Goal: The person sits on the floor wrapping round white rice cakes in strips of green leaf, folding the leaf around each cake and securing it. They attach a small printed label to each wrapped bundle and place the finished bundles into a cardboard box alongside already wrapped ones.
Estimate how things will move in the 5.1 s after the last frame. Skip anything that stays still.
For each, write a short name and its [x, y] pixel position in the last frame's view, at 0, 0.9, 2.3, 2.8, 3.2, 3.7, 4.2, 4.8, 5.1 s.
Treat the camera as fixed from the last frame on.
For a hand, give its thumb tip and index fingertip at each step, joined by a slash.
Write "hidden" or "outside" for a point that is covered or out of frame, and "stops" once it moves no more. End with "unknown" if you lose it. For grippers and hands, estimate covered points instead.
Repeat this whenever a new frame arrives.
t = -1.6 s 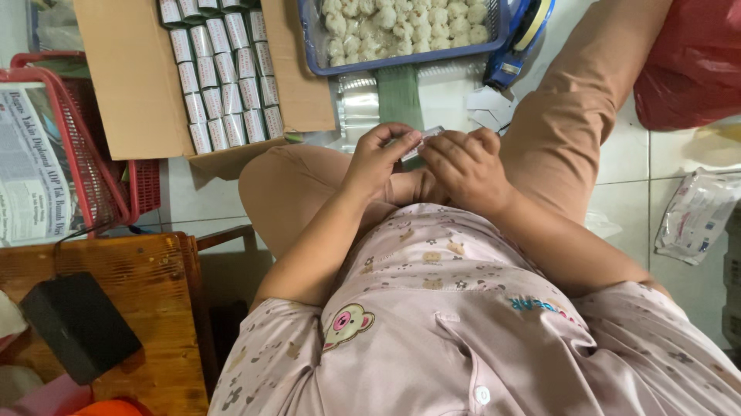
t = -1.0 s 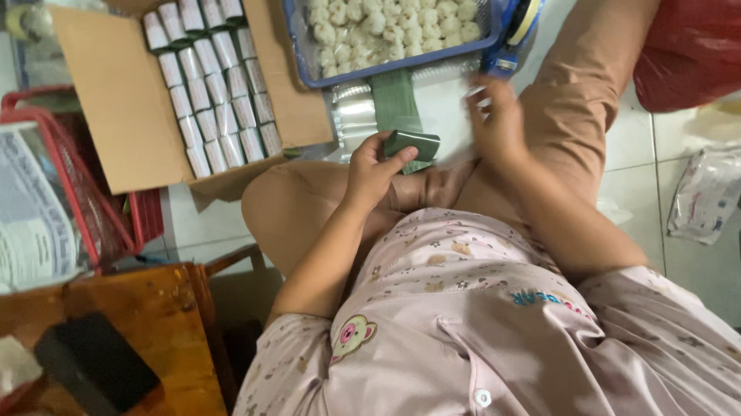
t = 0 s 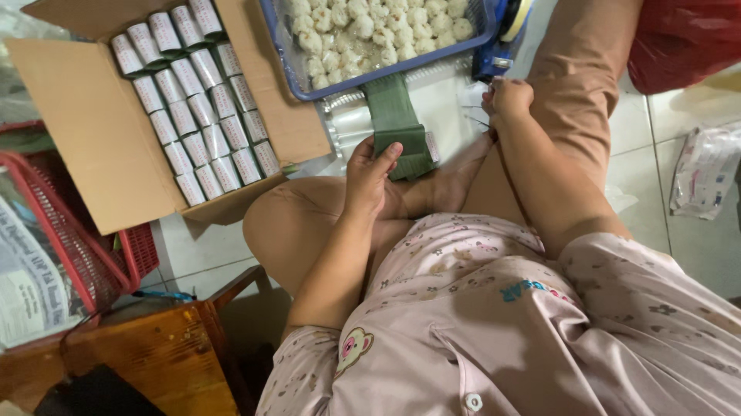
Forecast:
green leaf-wrapped bundle with label: [403, 153] [429, 152] [421, 160] [428, 179] [443, 170] [444, 168] [222, 73] [219, 57] [221, 57]
left hand: [396, 147]/[391, 135] [434, 152]/[426, 133] [418, 162]/[414, 146] [424, 175]/[415, 152] [436, 180]/[419, 146] [430, 178]/[420, 136] [241, 69]/[221, 75] [215, 60]/[204, 61] [268, 61]/[247, 54]
right hand: [492, 68]/[494, 71] [456, 117]/[460, 66] [426, 150]/[445, 107] [434, 163]/[423, 121] [447, 157]/[429, 133] [452, 171]/[444, 127] [466, 136]/[460, 110] [446, 137]/[463, 115] [442, 137]/[457, 125]

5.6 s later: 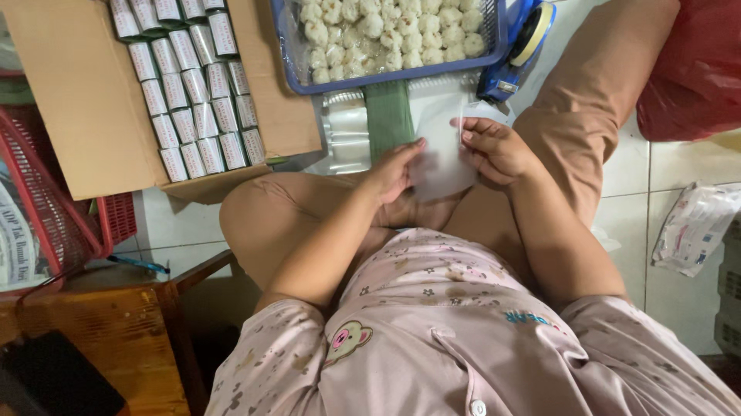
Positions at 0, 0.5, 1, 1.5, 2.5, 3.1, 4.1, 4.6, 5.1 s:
translucent plastic sheet: [440, 153] [428, 135] [135, 76] [364, 38] [373, 56] [399, 113] [411, 144] [439, 159] [430, 140]
round white rice cake: hidden hidden [372, 34] [375, 36] [381, 39] [398, 108] [404, 127] [438, 170] [427, 154]
left hand: [422, 147]/[429, 149] [411, 136]/[416, 136] [185, 87]/[176, 68] [368, 43]/[360, 41] [380, 26]/[387, 27] [398, 108]/[399, 49] [389, 128]/[408, 101] [424, 179]/[445, 148] [426, 155]/[429, 135]
right hand: [467, 135]/[457, 122] [438, 139]/[437, 139] [441, 132]/[434, 134] [440, 115]/[448, 91] [435, 115]/[438, 82] [434, 88]/[426, 83] [448, 206]/[421, 191] [445, 151]/[447, 138] [444, 140]/[467, 105]

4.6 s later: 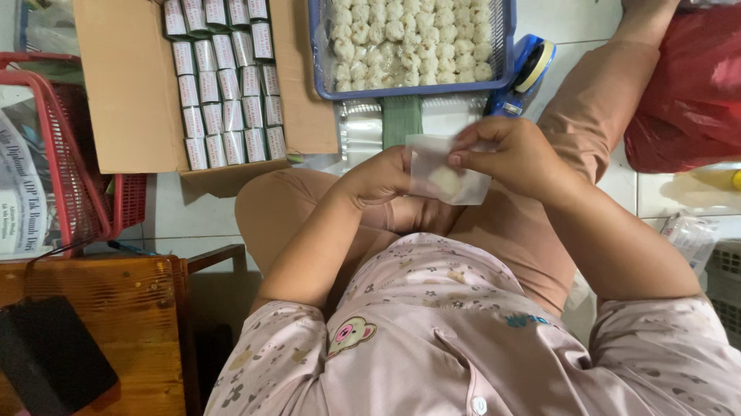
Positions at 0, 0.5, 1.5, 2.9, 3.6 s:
translucent plastic sheet: [447, 170] [439, 153] [438, 164] [428, 154] [409, 158]
round white rice cake: [445, 180] [434, 167] [430, 168] [423, 166] [409, 158]
left hand: [431, 189]/[451, 163] [433, 168]/[436, 152] [440, 175]/[443, 163] [414, 156]/[425, 151] [397, 152]/[412, 137]
right hand: [454, 161]/[456, 150] [453, 152]/[475, 122] [434, 151]/[441, 143] [440, 143]/[442, 107] [435, 176]/[421, 151]

